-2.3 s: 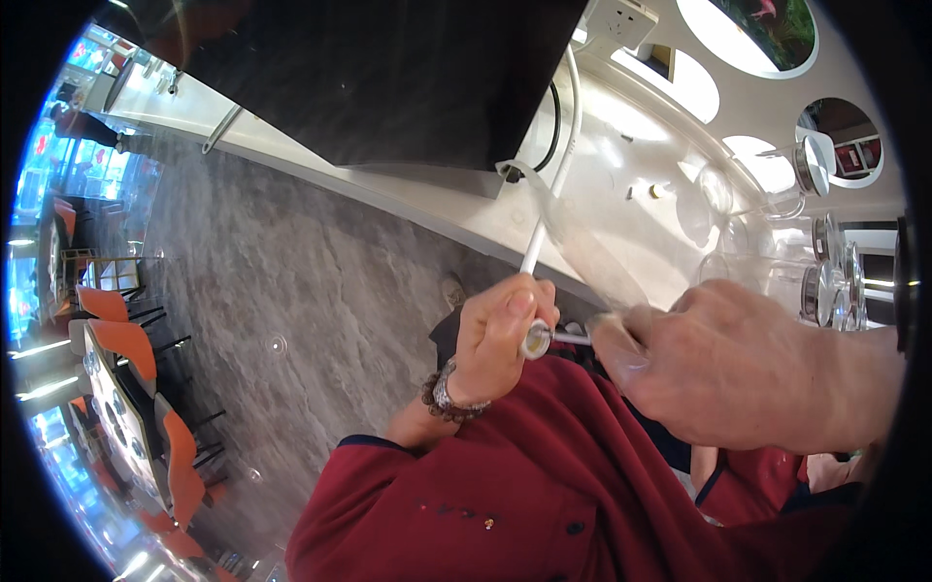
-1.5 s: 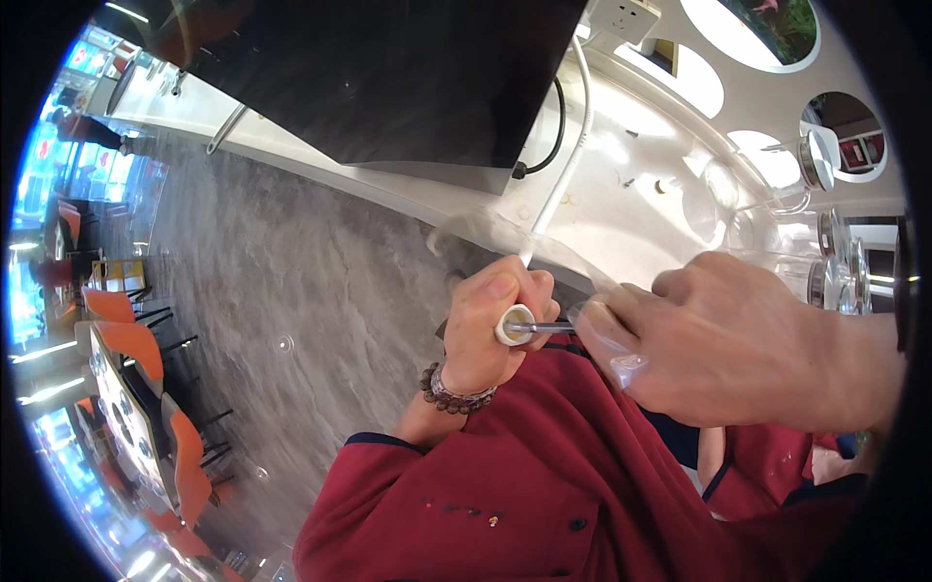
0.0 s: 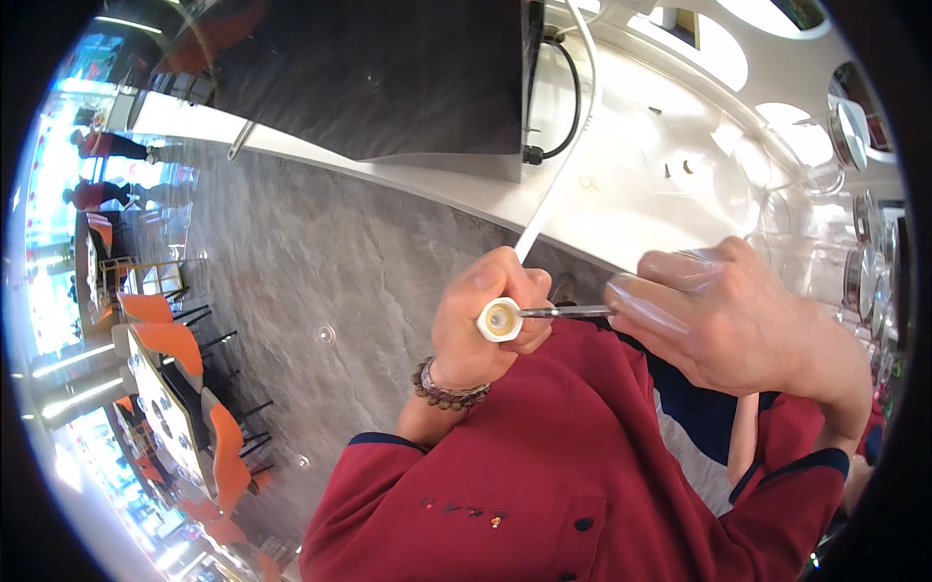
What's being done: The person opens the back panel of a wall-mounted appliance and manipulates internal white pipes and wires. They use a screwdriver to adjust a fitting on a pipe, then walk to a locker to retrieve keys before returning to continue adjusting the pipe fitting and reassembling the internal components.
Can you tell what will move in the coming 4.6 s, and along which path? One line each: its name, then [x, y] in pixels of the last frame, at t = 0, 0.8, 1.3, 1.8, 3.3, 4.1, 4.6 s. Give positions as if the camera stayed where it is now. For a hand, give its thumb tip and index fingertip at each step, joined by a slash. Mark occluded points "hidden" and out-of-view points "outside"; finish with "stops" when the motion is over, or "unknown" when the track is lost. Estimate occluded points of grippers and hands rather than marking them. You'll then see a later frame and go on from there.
white pipe with end fitting: [545, 208] [562, 200] [544, 199] [576, 207] [696, 162] [681, 176] [674, 152]
small clear-handled screwdriver: [600, 311] [578, 310] [657, 286] [604, 328] [670, 202] hidden hidden
left hand: [482, 264]/[508, 314] [533, 259]/[547, 301] [497, 255]/[519, 302] [531, 262]/[539, 315] [741, 276]/[755, 257] [734, 294]/[749, 278] [721, 255]/[747, 223]
right hand: [637, 327]/[638, 302] [678, 335]/[665, 316] [681, 309]/[692, 292] [657, 339]/[666, 317] [676, 230]/[683, 216] [609, 408]/[624, 400] [584, 443]/[598, 439]

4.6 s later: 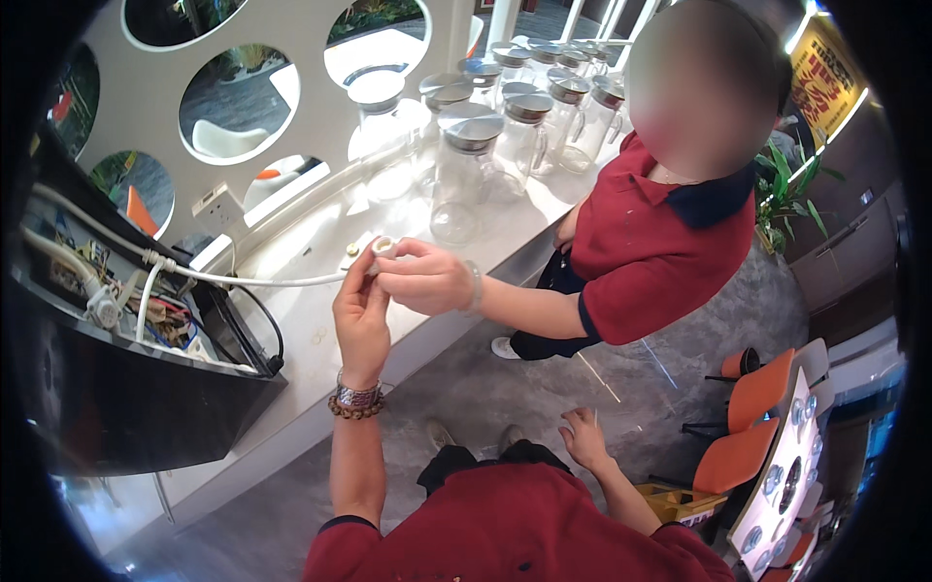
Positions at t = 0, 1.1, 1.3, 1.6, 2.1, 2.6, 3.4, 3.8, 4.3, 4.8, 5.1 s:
left hand: [381, 278]/[373, 243] [727, 320]/[727, 314] [748, 280]/[747, 287] [744, 227]/[743, 232] [713, 144]/[712, 145] [695, 85]/[694, 84] [627, 39]/[626, 40] [599, 36]/[597, 37] [589, 31]/[588, 32] [575, 11]/[575, 12] [581, 16]/[580, 17]
right hand: [562, 431]/[565, 417] [746, 292]/[727, 292] [761, 252]/[746, 251] [759, 206]/[745, 205] [717, 126]/[710, 118] [693, 77]/[688, 79] [648, 31]/[647, 33] [636, 20]/[636, 23] [618, 0]/[619, 3] outside/[611, 1] outside

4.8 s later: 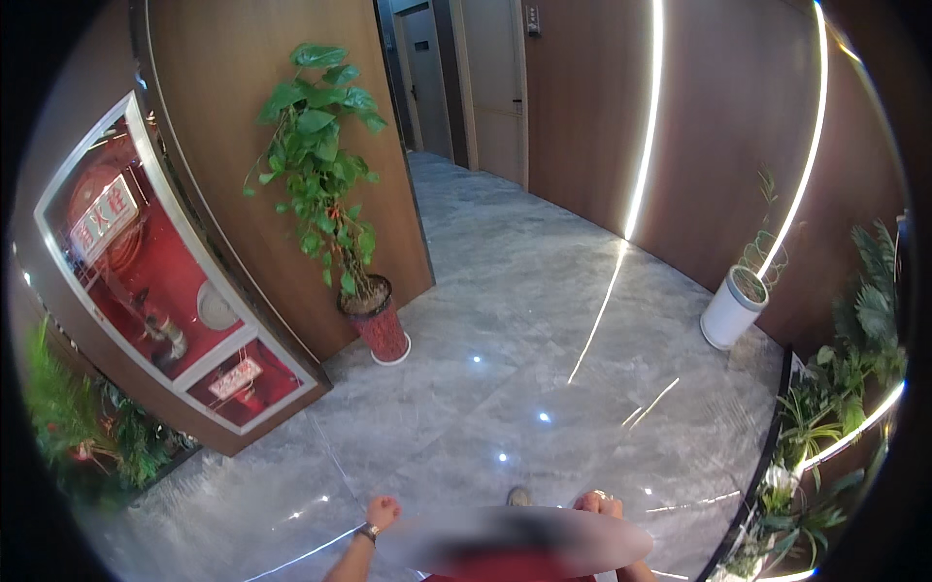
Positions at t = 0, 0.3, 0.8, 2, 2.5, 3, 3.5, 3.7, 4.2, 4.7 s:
wooden door with black handle: [425, 80] [425, 80] [425, 80] [425, 80] [425, 80] [425, 80] [427, 74] [430, 73] [447, 75] [463, 65]
left hand: [399, 509]/[400, 509] [443, 496]/[439, 499] [441, 276]/[441, 278] [410, 165]/[411, 167] [416, 171]/[416, 172] [374, 144]/[375, 144] [397, 142]/[397, 143] [391, 139]/[391, 140] [402, 121]/[402, 122] [441, 97]/[441, 98]
right hand: [583, 495]/[574, 508] [528, 295]/[529, 298] [556, 220]/[560, 221] [484, 142]/[487, 143] [429, 110]/[431, 110] [419, 100]/[422, 100] [421, 106]/[422, 107] [421, 105]/[423, 107] [444, 100]/[446, 101] [464, 97]/[465, 98]

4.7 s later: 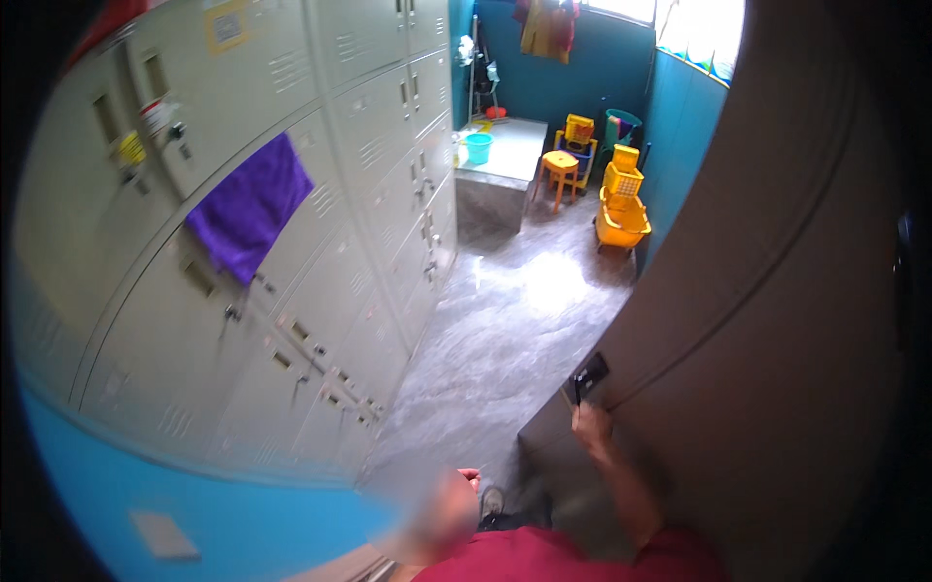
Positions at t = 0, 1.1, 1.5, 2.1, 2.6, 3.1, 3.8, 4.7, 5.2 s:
wooden door with black handle: [743, 364] hidden hidden hidden hidden hidden [533, 129] [533, 129] [757, 467]
grey metal locker door: [430, 95] [420, 101] [474, 84] [492, 106] [482, 97] [482, 97] [482, 97] hidden hidden
bunch of keys with blue fob and black loop: hidden hidden hidden hidden hidden [378, 117] [473, 139] [605, 328] hidden
left hand: [476, 483]/[475, 476] [417, 118]/[417, 110] [498, 120]/[497, 115] [415, 143]/[405, 135] [426, 143]/[411, 137] [430, 141]/[416, 134] [476, 138]/[470, 139] [616, 341]/[603, 335] [612, 397]/[607, 397]
right hand: [574, 408]/[580, 415] [562, 223]/[563, 223] [514, 94]/[505, 99] [540, 113]/[539, 120] [391, 127]/[386, 128] [381, 114]/[374, 118] [527, 135]/[520, 133] [494, 241]/[485, 249] [463, 464]/[459, 480]

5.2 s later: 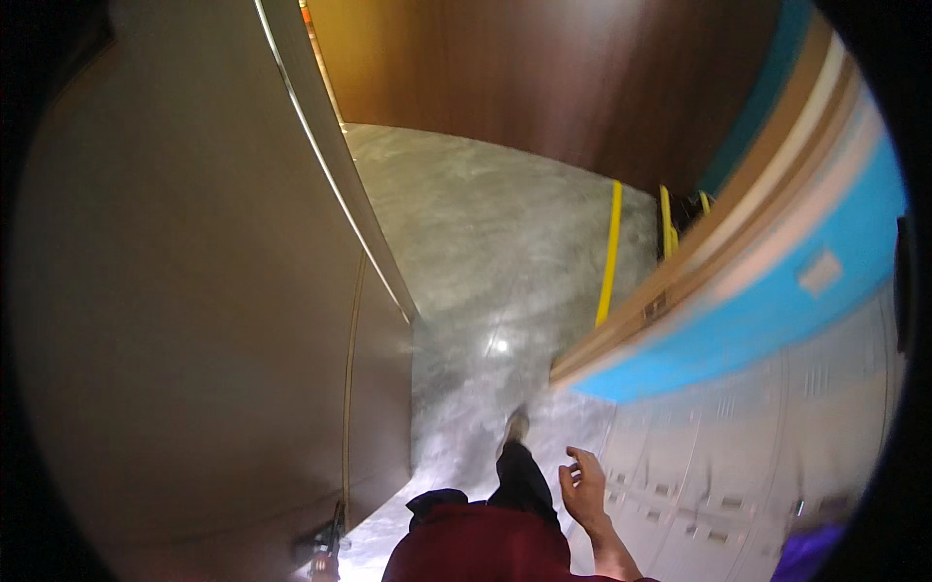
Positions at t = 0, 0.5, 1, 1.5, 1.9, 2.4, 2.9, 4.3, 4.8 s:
bunch of keys with blue fob and black loop: hidden hidden hidden hidden [293, 56] [276, 38] [273, 32] [297, 9] [298, 5]
left hand: [352, 494]/[356, 495] [369, 338]/[376, 343] [336, 145]/[341, 150] [317, 148]/[323, 151] [290, 55]/[291, 56] [278, 37]/[276, 38] [273, 31]/[273, 32] [296, 8]/[297, 8] [299, 5]/[299, 3]
right hand: [563, 464]/[568, 446] [434, 183]/[430, 171] [426, 114]/[427, 117] [347, 59]/[345, 62] [323, 50]/[322, 52] [286, 34]/[285, 35] [278, 29]/[279, 28] [300, 9]/[300, 9] [299, 4]/[299, 4]

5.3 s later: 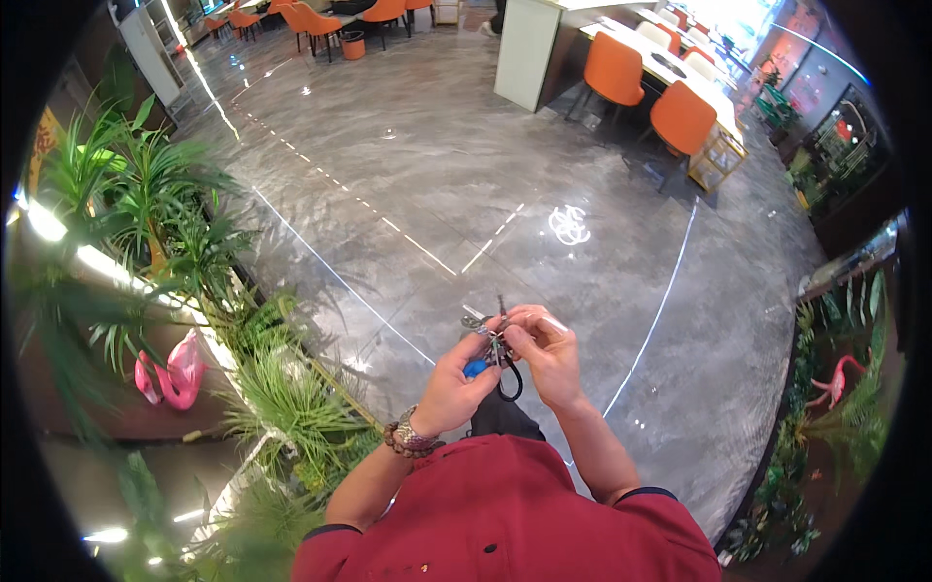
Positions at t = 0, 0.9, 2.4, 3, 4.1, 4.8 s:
bunch of keys with blue fob and black loop: [492, 346] [430, 31] outside hidden outside outside
left hand: [499, 370]/[500, 320] [419, 30]/[416, 25] outside outside outside outside
right hand: [512, 332]/[506, 329] [442, 31]/[439, 34] outside outside outside outside

